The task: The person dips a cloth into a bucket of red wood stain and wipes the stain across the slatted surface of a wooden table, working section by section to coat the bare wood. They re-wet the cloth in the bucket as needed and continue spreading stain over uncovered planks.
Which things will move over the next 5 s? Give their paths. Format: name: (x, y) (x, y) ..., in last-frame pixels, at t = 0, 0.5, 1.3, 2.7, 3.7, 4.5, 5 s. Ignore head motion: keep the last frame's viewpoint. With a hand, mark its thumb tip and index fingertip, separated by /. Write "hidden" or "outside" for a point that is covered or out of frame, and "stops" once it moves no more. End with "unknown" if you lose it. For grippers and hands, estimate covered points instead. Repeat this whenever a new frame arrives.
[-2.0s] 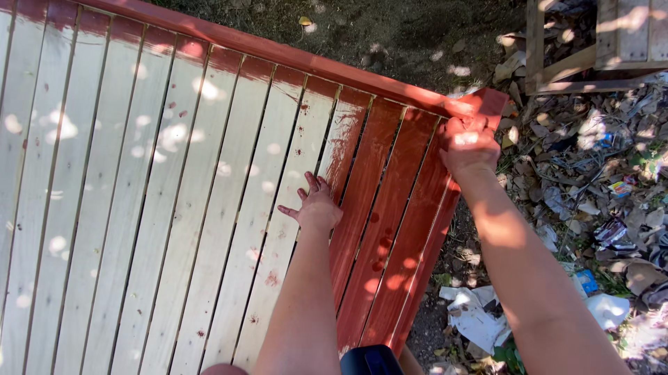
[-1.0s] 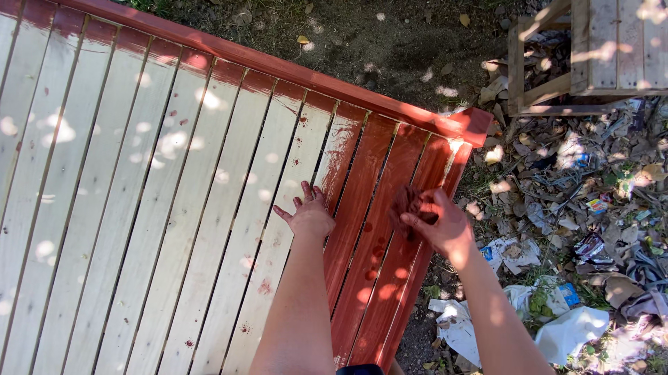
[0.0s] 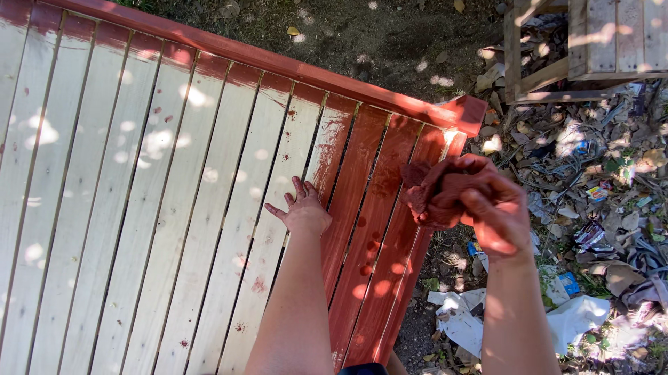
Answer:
red-stained cloth: (443, 193) (394, 192) (411, 173) (407, 175) (406, 178) (393, 203) (384, 210)
right hand: (472, 196)/(465, 194) (425, 163)/(416, 171) (439, 172)/(450, 165) (437, 164)/(451, 130) (434, 153)/(452, 131) (409, 238)/(419, 223) (365, 231)/(393, 190)

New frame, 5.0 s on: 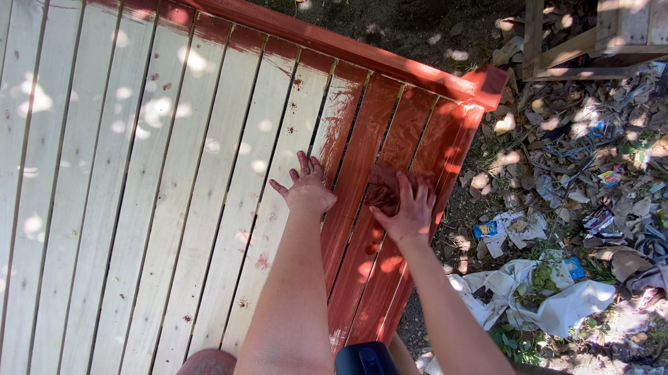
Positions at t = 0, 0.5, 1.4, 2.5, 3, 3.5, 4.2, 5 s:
red-stained cloth: (391, 190) (428, 125) (395, 189) (332, 314) (470, 153) (463, 111) (401, 212) (339, 374)
left hand: (322, 200)/(312, 156) (323, 201)/(312, 157) (326, 250)/(303, 205) (323, 343)/(293, 299) (364, 276)/(331, 231) (389, 247)/(364, 206) (364, 302)/(335, 264) outside
right hand: (371, 210)/(401, 170) (422, 141)/(450, 110) (385, 211)/(390, 183) (326, 328)/(340, 309) (460, 156)/(496, 119) (457, 130)/(478, 82) (413, 251)/(414, 218) outside

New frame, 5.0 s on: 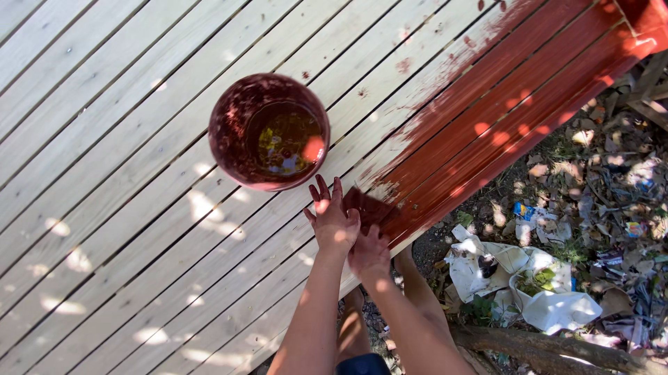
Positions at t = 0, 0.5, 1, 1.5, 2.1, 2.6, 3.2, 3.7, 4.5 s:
red-stained cloth: (368, 213) (340, 244) (417, 163) (358, 221) (445, 140) (361, 230) (429, 160) (360, 232) (454, 159)
left hand: (352, 215)/(335, 178) (343, 213)/(333, 197) (361, 204)/(354, 191) (321, 207)/(315, 194) (328, 211)/(325, 195) (336, 203)/(330, 189) (341, 213)/(333, 203) (337, 209)/(333, 195) (333, 215)/(330, 203)
right hand: (351, 255)/(350, 229) (336, 255)/(327, 218) (417, 179)/(430, 143) (332, 248)/(337, 214) (433, 154)/(454, 117) (323, 263)/(321, 230) (430, 171)/(430, 144) (347, 254)/(332, 238) (455, 174)/(442, 148)

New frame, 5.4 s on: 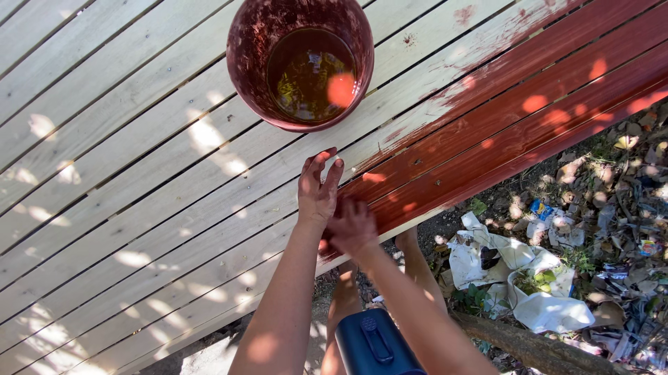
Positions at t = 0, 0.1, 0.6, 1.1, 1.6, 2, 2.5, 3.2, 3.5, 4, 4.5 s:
red-stained cloth: (343, 223) (376, 196) (444, 125) (372, 141) (292, 176) (341, 161) (340, 163) (331, 165) (280, 199) (465, 94) (304, 186)
red plastic stain bucket: (301, 60) (301, 60) (306, 53) (224, 112) (165, 155) (179, 154) stops
left hand: (338, 162)/(332, 157) (334, 155)/(328, 151) (315, 113)/(292, 120) (235, 166)/(213, 164) (176, 207)/(173, 208) (283, 209)/(275, 201) (303, 226)/(294, 200) (296, 231)/(279, 211) (266, 224)/(249, 210) (282, 228)/(271, 213) (277, 208)/(271, 195)
right hand: (339, 221)/(348, 196) (370, 204)/(371, 175) (463, 117)/(454, 101) (384, 132)/(384, 121) (298, 190)/(288, 163) (341, 171)/(336, 142) (340, 173)/(334, 140) (326, 197)/(314, 153) (289, 222)/(264, 205) (437, 116)/(448, 69) (305, 210)/(288, 187)

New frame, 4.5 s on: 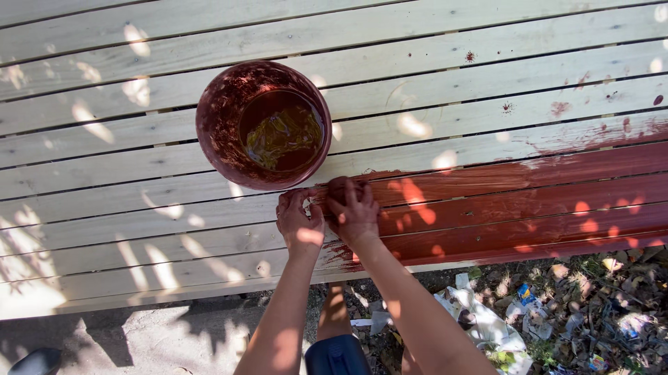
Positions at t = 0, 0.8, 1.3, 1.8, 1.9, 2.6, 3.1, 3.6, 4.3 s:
red-stained cloth: (343, 198) (521, 176) (623, 166) (636, 170) (655, 171) outside outside outside outside
left hand: (314, 209)/(314, 195) (391, 192)/(390, 180) (503, 151)/(495, 118) outside/(654, 82) outside outside outside outside outside
right hand: (335, 220)/(328, 192) (499, 177)/(509, 158) outside outside outside outside outside outside unknown

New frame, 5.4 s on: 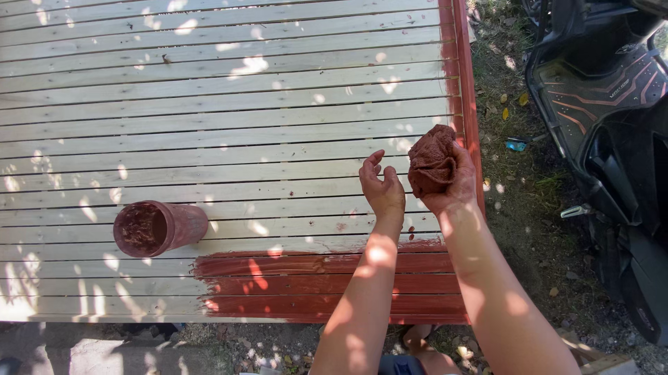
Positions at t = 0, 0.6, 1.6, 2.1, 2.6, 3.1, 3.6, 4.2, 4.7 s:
red-stained cloth: (432, 161) (549, 152) (605, 145) (575, 91) (462, 109) (398, 192) (358, 222) (429, 225) (386, 225)
left hand: (388, 170)/(380, 153) (457, 181)/(440, 166) (503, 171)/(491, 159) (449, 174)/(435, 167) (413, 179)/(403, 175) (395, 248)/(382, 250) (427, 248)/(412, 259) (433, 243)/(416, 253) (437, 242)/(420, 255)
right hand: (455, 141)/(434, 135) (567, 131)/(538, 124) (629, 121)/(605, 119) (597, 64)/(558, 70) (469, 85)/(443, 96) (389, 190)/(380, 195) (367, 230)/(348, 227) (444, 222)/(431, 234) (399, 228)/(387, 233)

